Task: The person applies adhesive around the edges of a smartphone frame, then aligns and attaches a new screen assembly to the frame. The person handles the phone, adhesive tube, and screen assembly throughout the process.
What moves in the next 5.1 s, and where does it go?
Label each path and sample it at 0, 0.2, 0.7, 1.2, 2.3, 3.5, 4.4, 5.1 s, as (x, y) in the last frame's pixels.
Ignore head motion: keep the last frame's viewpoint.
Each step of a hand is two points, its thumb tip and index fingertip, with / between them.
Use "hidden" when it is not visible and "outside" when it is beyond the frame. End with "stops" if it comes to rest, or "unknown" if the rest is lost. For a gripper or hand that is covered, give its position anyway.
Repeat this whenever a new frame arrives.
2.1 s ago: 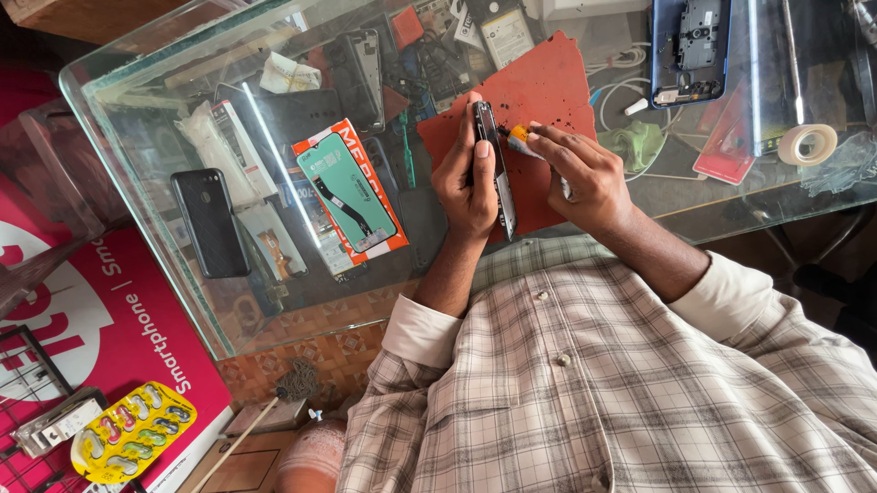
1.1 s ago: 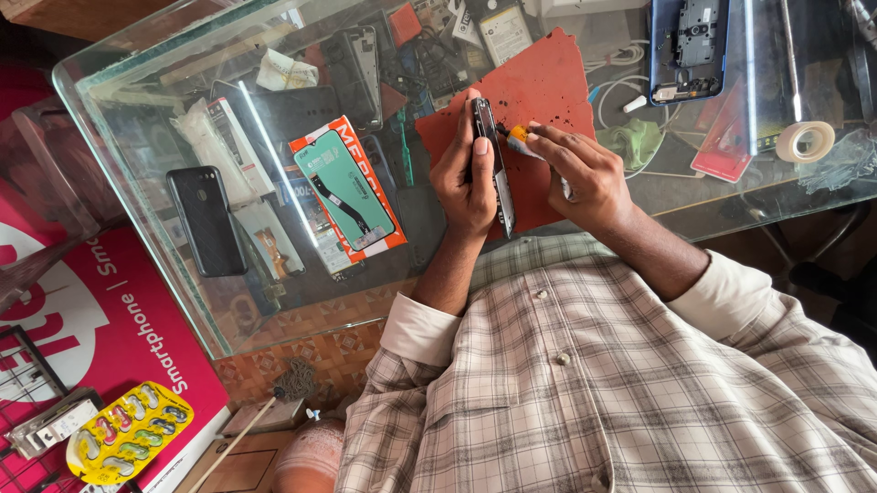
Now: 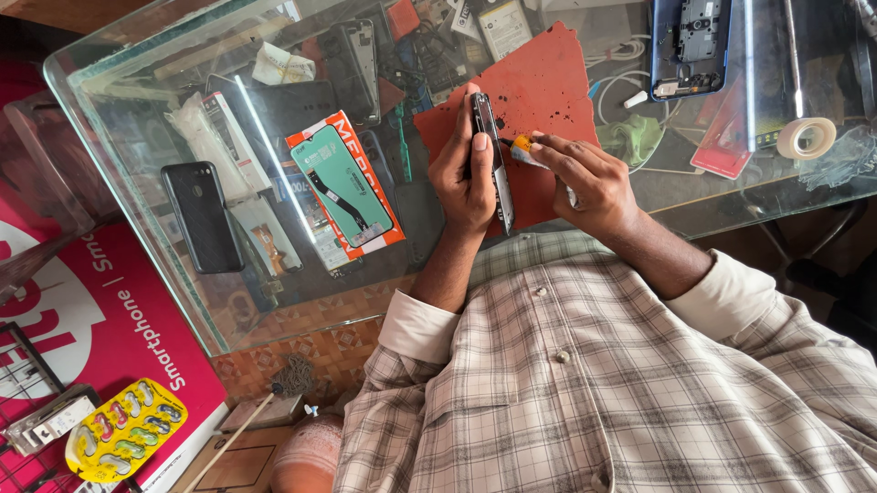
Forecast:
smartphone frame: (493, 162) (493, 162) (494, 160) (494, 160) (493, 157) (494, 156) (484, 162) (476, 150)
adhesive tube with yellow collar: (543, 160) (543, 160) (545, 170) (547, 176) (554, 196) (559, 215) (596, 205) (577, 158)
left hand: (478, 137)/(467, 96) (477, 137)/(466, 95) (478, 135)/(467, 95) (479, 136)/(466, 95) (478, 135)/(466, 94) (480, 133)/(467, 92) (464, 138)/(457, 107) (469, 167)/(444, 161)
right hand: (566, 168)/(538, 145) (566, 170)/(539, 147) (571, 182)/(542, 156) (576, 186)/(545, 164) (580, 203)/(547, 183) (585, 215)/(555, 202) (594, 209)/(582, 194) (586, 164)/(574, 140)

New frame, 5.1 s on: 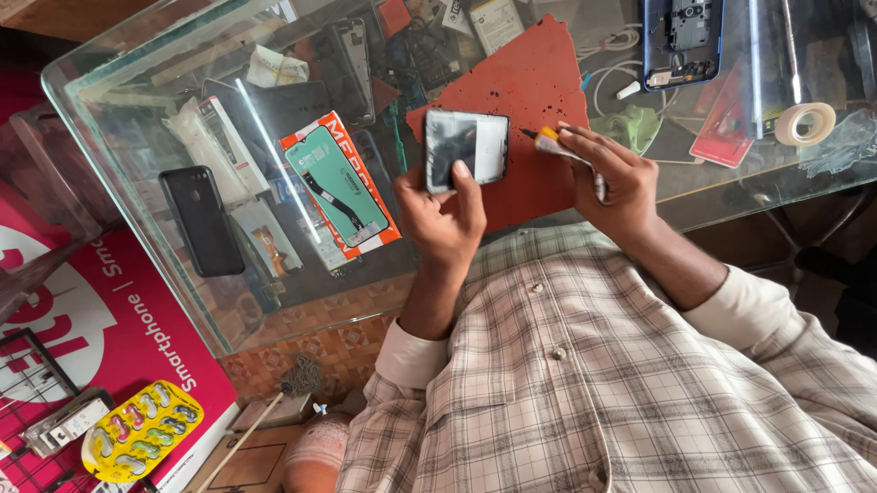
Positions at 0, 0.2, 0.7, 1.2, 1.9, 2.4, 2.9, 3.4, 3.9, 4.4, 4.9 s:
adhesive tube with yellow collar: (570, 152) (562, 146) (556, 143) (554, 146) (555, 151) (555, 155) (555, 163) (555, 171) (555, 179) (554, 187) (574, 186)
left hand: (461, 165)/(436, 160) (477, 176)/(448, 158) (481, 175)/(454, 153) (481, 175)/(465, 164) (480, 173)/(462, 161) (481, 172)/(463, 160) (482, 173)/(463, 159) (481, 173)/(465, 160) (482, 174)/(463, 160) (480, 173)/(456, 153) (458, 172)/(423, 144)
right hand: (580, 158)/(566, 134) (575, 153)/(557, 128) (575, 153)/(553, 124) (572, 153)/(550, 127) (574, 159)/(550, 134) (575, 163)/(551, 138) (577, 170)/(550, 145) (578, 178)/(552, 155) (581, 185)/(550, 162) (577, 193)/(547, 170) (582, 186)/(562, 169)

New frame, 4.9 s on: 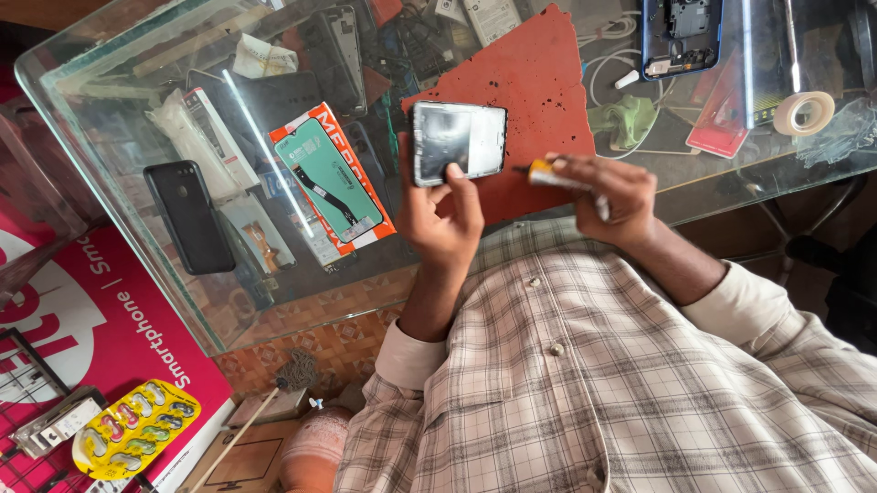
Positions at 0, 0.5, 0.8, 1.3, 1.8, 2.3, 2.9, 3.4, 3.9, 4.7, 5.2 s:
smartphone frame: (459, 141) (448, 149) (460, 145) (479, 137) (492, 139) (495, 139) (519, 133) (531, 127) (537, 126) stops
adhesive tube with yellow collar: (570, 182) (619, 143) (564, 200) (572, 137) (582, 112) (571, 96) (596, 91) (604, 89) (588, 91) stops
left hand: (452, 170)/(416, 141) (365, 172)/(394, 135) (359, 171)/(413, 135) (378, 173)/(422, 140) (424, 168)/(443, 151) (472, 163)/(469, 147) (509, 159)/(500, 125) (527, 151)/(514, 109) (536, 147)/(526, 107) stops
right hand: (578, 182)/(558, 165) (607, 148)/(601, 131) (556, 213)/(541, 199) (562, 140)/(553, 125) (573, 112)/(562, 99) (564, 96)/(550, 82) (594, 87)/(575, 70) (604, 87)/(598, 67) (599, 99)/(591, 68) (601, 102)/(586, 67) (605, 113)/(586, 72)

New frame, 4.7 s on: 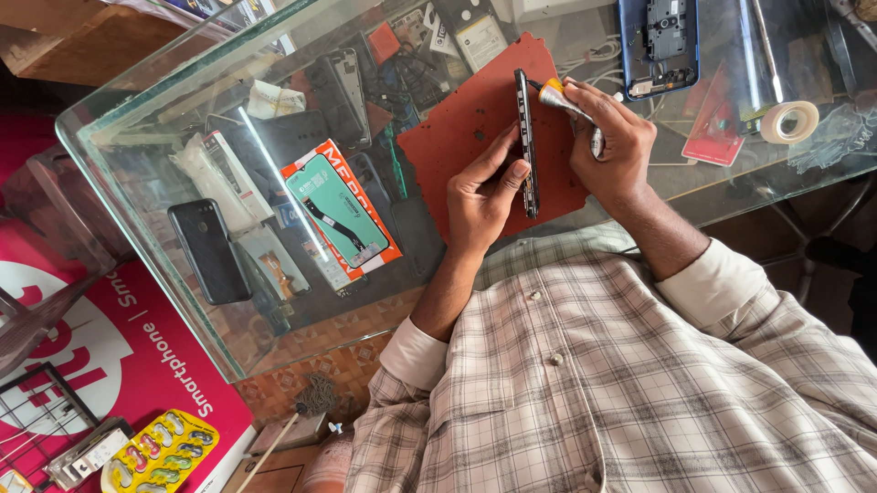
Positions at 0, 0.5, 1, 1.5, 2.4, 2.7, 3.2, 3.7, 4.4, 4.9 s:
adhesive tube with yellow collar: (571, 107) (571, 111) (574, 117) (575, 124) (577, 142) (578, 147) (580, 156) (581, 164) (584, 174) (585, 182)
right hand: (588, 118)/(570, 86) (593, 128)/(570, 91) (594, 134)/(571, 98) (597, 143)/(573, 106) (596, 160)/(575, 124) (598, 165)/(577, 130) (599, 169)/(578, 139) (605, 177)/(579, 146) (608, 187)/(581, 158) (607, 192)/(582, 167)

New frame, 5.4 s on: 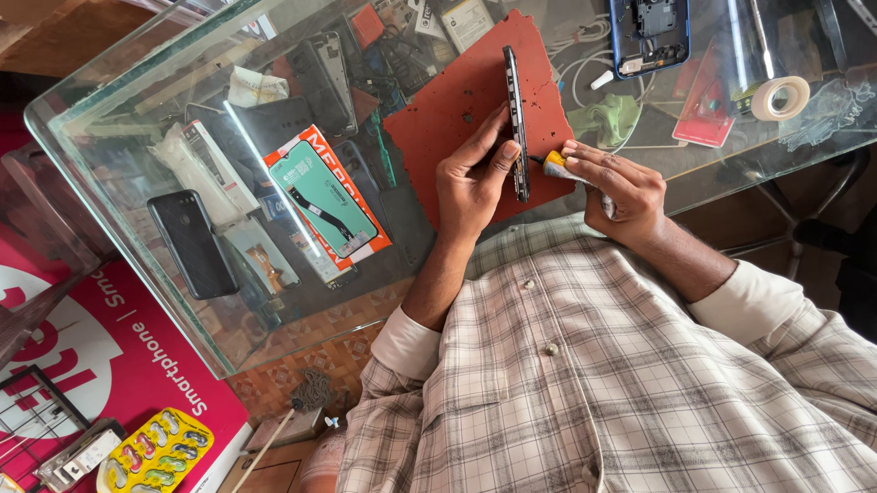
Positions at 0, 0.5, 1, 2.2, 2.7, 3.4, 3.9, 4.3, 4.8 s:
smartphone frame: (517, 123) (518, 123) (518, 124) (505, 128) (490, 128) (484, 134) stops
adhesive tube with yellow collar: (575, 175) (577, 183) (579, 190) (604, 194) (596, 190) (571, 207) (574, 204) stops
left hand: (514, 146)/(506, 110) (514, 146)/(507, 108) (515, 147)/(508, 110) (478, 142)/(491, 118) (489, 154)/(472, 126) (495, 169)/(472, 147) stops
right hand: (595, 181)/(570, 160) (597, 185)/(572, 169) (598, 191)/(570, 175) (603, 194)/(590, 182) (597, 195)/(589, 173) (587, 211)/(565, 193) (591, 210)/(568, 190) (588, 206)/(571, 187) (594, 204)/(574, 185)

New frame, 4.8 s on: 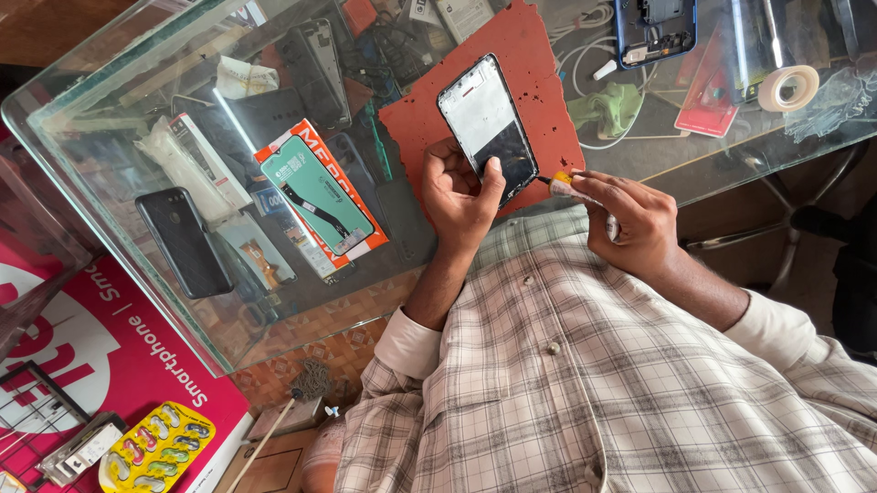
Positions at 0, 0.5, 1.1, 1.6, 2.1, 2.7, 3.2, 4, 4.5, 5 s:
smartphone frame: (486, 129) (486, 128) (484, 129) (484, 131) (497, 172) (445, 209) stops
adhesive tube with yellow collar: (581, 194) (584, 193) (582, 188) (599, 177) (633, 155) (510, 222) (488, 241) (505, 249) (503, 249) (421, 259)
left hand: (496, 163)/(471, 140) (496, 161)/(471, 141) (494, 160)/(469, 140) (489, 156)/(465, 131) (476, 184)/(468, 144) (502, 212)/(502, 189) (527, 217)/(497, 239) (532, 235)/(501, 242) (528, 235)/(501, 242) (380, 243)/(400, 245)
right hand: (596, 199)/(577, 180) (598, 196)/(580, 177) (596, 190)/(578, 171) (604, 180)/(598, 160) (636, 156)/(635, 139) (538, 207)/(527, 198) (553, 122)/(546, 111) (540, 251)/(550, 230) (536, 249)/(548, 232) (626, 100)/(631, 94)

